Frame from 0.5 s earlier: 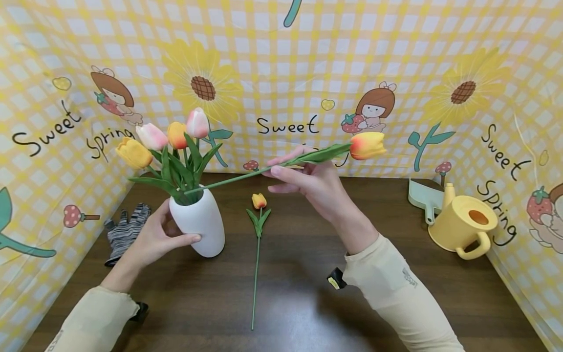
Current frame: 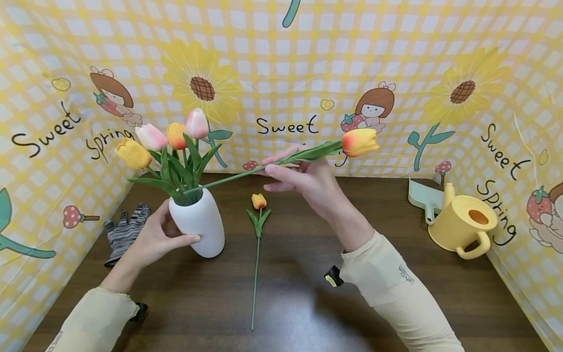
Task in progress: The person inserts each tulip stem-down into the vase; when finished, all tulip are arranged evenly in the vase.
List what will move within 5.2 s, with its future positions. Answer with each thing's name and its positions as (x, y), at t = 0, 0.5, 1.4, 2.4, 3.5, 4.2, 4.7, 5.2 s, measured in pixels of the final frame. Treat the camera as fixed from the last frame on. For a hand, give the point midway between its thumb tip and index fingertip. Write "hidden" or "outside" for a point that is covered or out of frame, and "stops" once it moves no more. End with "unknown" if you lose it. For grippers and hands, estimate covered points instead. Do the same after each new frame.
yellow-orange tulip: (304, 155) (300, 155) (265, 155) (211, 149) (174, 163) (155, 175) (138, 184) (147, 179)
right hand: (260, 167) (256, 167) (222, 173) (193, 183) (176, 194) (169, 202) (169, 203) (171, 195)

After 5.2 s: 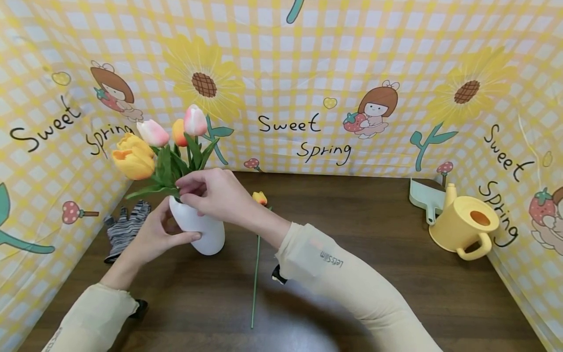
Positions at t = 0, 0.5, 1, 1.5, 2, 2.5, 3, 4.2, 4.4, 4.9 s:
yellow-orange tulip: (148, 176) (166, 174) stops
yellow-orange tulip: (259, 241) (259, 241) (259, 241) (259, 241) (260, 236) (259, 235) (259, 235) (274, 235) (281, 235) (292, 218)
right hand: (172, 192) (203, 182) (239, 206) (255, 230) (253, 233) (248, 236) (248, 236) (263, 235) (269, 235) (281, 224)

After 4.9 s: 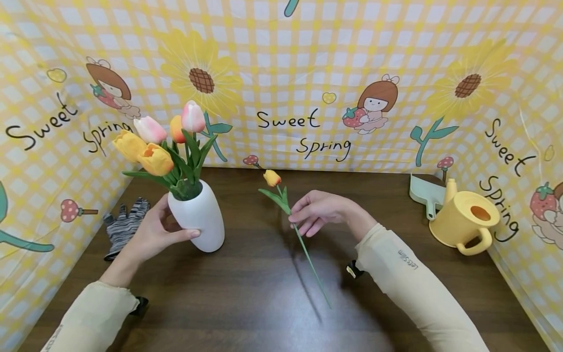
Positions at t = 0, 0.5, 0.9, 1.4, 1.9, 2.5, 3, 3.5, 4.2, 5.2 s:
yellow-orange tulip: (290, 215) (294, 200) (301, 185) (317, 177) (326, 173) (322, 161) (298, 158) (267, 160) (233, 151) (215, 146)
right hand: (280, 221) (285, 206) (288, 194) (294, 184) (302, 178) (291, 166) (264, 166) (235, 170) (208, 169) (196, 170)

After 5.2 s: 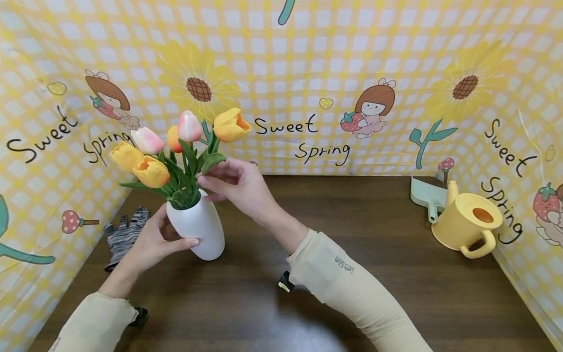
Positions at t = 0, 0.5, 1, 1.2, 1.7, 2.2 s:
yellow-orange tulip: (211, 154) (203, 155) (197, 161) (196, 160) (185, 166) hidden
right hand: (193, 178) (188, 183) (184, 190) stops

